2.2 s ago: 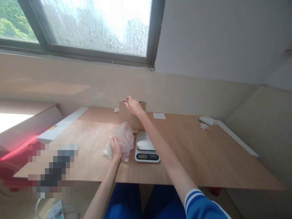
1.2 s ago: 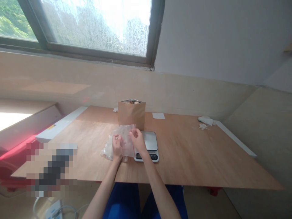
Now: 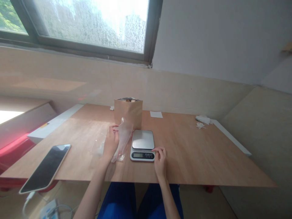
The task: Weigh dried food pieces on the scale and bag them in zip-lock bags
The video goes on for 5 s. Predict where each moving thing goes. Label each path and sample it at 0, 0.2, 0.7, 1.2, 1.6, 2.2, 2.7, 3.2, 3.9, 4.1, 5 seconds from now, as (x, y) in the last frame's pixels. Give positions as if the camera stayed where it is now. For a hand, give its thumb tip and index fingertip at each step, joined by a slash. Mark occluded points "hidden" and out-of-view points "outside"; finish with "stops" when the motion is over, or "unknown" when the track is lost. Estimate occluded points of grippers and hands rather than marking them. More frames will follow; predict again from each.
dark elongated dried mushroom piece: hidden hidden hidden hidden hidden hidden hidden hidden (149, 132) (146, 132) (143, 134)
left hand: (116, 132)/(118, 127) (104, 132)/(106, 125) (114, 140)/(115, 134) (115, 143)/(114, 135) (115, 141)/(114, 136) (131, 102)/(131, 101) (130, 100)/(131, 100) (134, 99)/(135, 99) (149, 130)/(152, 131) (146, 134)/(149, 136) (135, 103)/(135, 104)
right hand: (158, 152)/(153, 153) (159, 152)/(153, 152) (160, 152)/(155, 152) (171, 144)/(169, 140) (172, 144)/(171, 141) (173, 143)/(171, 141) (157, 149)/(153, 147) (151, 155)/(146, 155) (163, 144)/(159, 141) (163, 144)/(159, 141) (161, 144)/(157, 143)

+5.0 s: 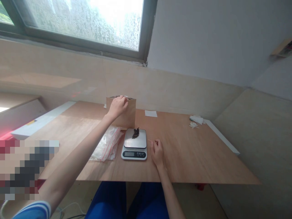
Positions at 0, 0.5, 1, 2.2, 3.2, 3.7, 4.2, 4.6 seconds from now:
dark elongated dried mushroom piece: (136, 133) (136, 133) (145, 133) (153, 139) (156, 139) (140, 139) stops
tan and brown dried mushroom piece: hidden hidden hidden (123, 97) (134, 134) stops
left hand: (128, 101)/(128, 102) (125, 99)/(125, 102) (129, 99)/(126, 100) (128, 99)/(126, 100) (135, 130)/(135, 131) (120, 102)/(123, 100) (124, 99)/(124, 103) (128, 101)/(126, 104)
right hand: (153, 143)/(150, 142) (136, 134)/(135, 127) (144, 132)/(144, 132) (157, 137)/(155, 137) (154, 138)/(153, 136) (140, 141)/(136, 137) (156, 141)/(153, 135) (154, 141)/(152, 135)

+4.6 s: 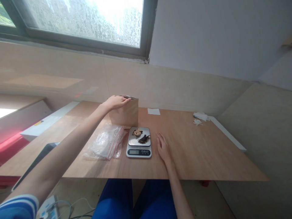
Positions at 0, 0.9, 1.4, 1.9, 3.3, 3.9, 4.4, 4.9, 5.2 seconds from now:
brown kraft paper pouch: (124, 112) (124, 112) (124, 112) (124, 112) (122, 116) (124, 123) (122, 113) stops
round black dried mushroom: hidden hidden (132, 127) (133, 138) (131, 142) (162, 141) stops
left hand: (130, 100)/(128, 102) (127, 99)/(125, 101) (131, 132)/(135, 132) (133, 141)/(137, 140) (121, 118)/(123, 116) (124, 130)/(126, 126) (126, 102)/(129, 105) (131, 102)/(127, 105) (132, 98)/(125, 103)
right hand: (158, 139)/(155, 133) (159, 139)/(158, 133) (159, 139)/(158, 133) (159, 139)/(158, 134) (132, 143)/(127, 142) (163, 142)/(162, 138) (166, 142)/(167, 139) (168, 143)/(169, 140) (168, 143)/(169, 140)

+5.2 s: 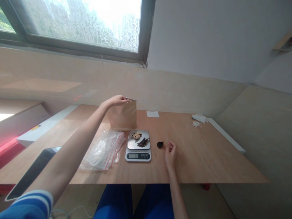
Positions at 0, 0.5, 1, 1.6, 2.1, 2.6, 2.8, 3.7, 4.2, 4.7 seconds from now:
round black dried mushroom: (160, 145) (160, 145) (160, 145) (160, 145) (160, 145) (160, 145) (158, 145) (156, 136) stops
long tan dried mushroom slice: hidden hidden (130, 103) (134, 141) stops
left hand: (130, 101)/(124, 106) (130, 101)/(125, 101) (129, 106)/(126, 106) (134, 143)/(132, 144) (130, 142)/(131, 142) (115, 151)/(113, 148) (112, 150)/(112, 151) (120, 146)/(120, 142) (113, 138)/(112, 139) (112, 138)/(111, 141)
right hand: (168, 146)/(169, 143) (169, 146)/(170, 143) (168, 145)/(169, 143) (168, 145)/(167, 143) (168, 145)/(167, 143) (165, 145)/(166, 142) (158, 146)/(160, 140) (129, 145)/(131, 152) (148, 137)/(148, 136) (150, 140)/(150, 138)

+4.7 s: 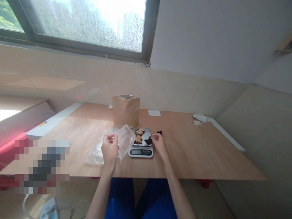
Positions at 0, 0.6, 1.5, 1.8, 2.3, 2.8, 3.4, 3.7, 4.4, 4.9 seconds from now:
clear zip-lock bag with red seal: (125, 140) (128, 141) (127, 138) (127, 138) (125, 140) (125, 141) (127, 141) (128, 148) stops
dark elongated dried mushroom piece: (148, 141) (145, 134) (131, 146) (130, 149) (127, 150) (127, 151) (128, 158) (128, 162) hidden hidden
tan and brown dried mushroom piece: (140, 132) (140, 132) (140, 132) (140, 132) (140, 132) (140, 132) (140, 132) (140, 132) (138, 133) (132, 138)
long tan dried mushroom slice: (138, 139) (138, 139) hidden hidden (138, 140) (137, 136) (128, 142) (128, 144) (126, 148) (127, 148)
left hand: (117, 134)/(115, 137) (122, 135)/(120, 138) (125, 138)/(122, 141) (122, 136)/(119, 141) (118, 136)/(115, 141) (120, 137)/(117, 141) (127, 138)/(123, 143) (129, 139)/(125, 144) (119, 137)/(119, 136) (120, 136)/(120, 137)
right hand: (152, 138)/(153, 136) (150, 131)/(151, 129) (134, 144)/(130, 143) (134, 141)/(130, 142) (138, 143)/(136, 140) (141, 134)/(138, 134) (128, 141)/(127, 140) (128, 148)/(123, 149) (138, 135)/(136, 130) (130, 139)/(133, 135)

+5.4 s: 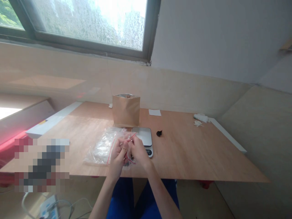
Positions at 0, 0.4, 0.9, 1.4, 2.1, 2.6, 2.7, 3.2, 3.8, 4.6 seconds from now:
clear zip-lock bag with red seal: (127, 150) (130, 150) (129, 142) (130, 145) (132, 151) (132, 150) (133, 150) (135, 150) (135, 150) (139, 150)
dark elongated dried mushroom piece: hidden hidden hidden (138, 154) (142, 157) (142, 155) (143, 154) (148, 153) (148, 154) (149, 152)
long tan dried mushroom slice: (128, 147) (129, 147) (131, 146) (131, 149) (133, 157) (133, 157) (133, 155) (138, 155) (138, 156) (140, 153)
left hand: (128, 141)/(127, 146) (127, 141)/(126, 144) (118, 136)/(119, 137) (122, 140)/(111, 132) (114, 139)/(116, 142) (112, 138)/(115, 143) (114, 138)/(116, 142) (119, 139)/(120, 142) (120, 139)/(120, 142) (124, 142)/(124, 145)
right hand: (129, 139)/(126, 141) (129, 141)/(126, 139) (128, 154)/(135, 138) (143, 143)/(134, 141) (154, 141)/(146, 144) (149, 142)/(147, 145) (150, 142)/(148, 144) (159, 141)/(153, 143) (154, 142)/(150, 145) (158, 142)/(152, 145)

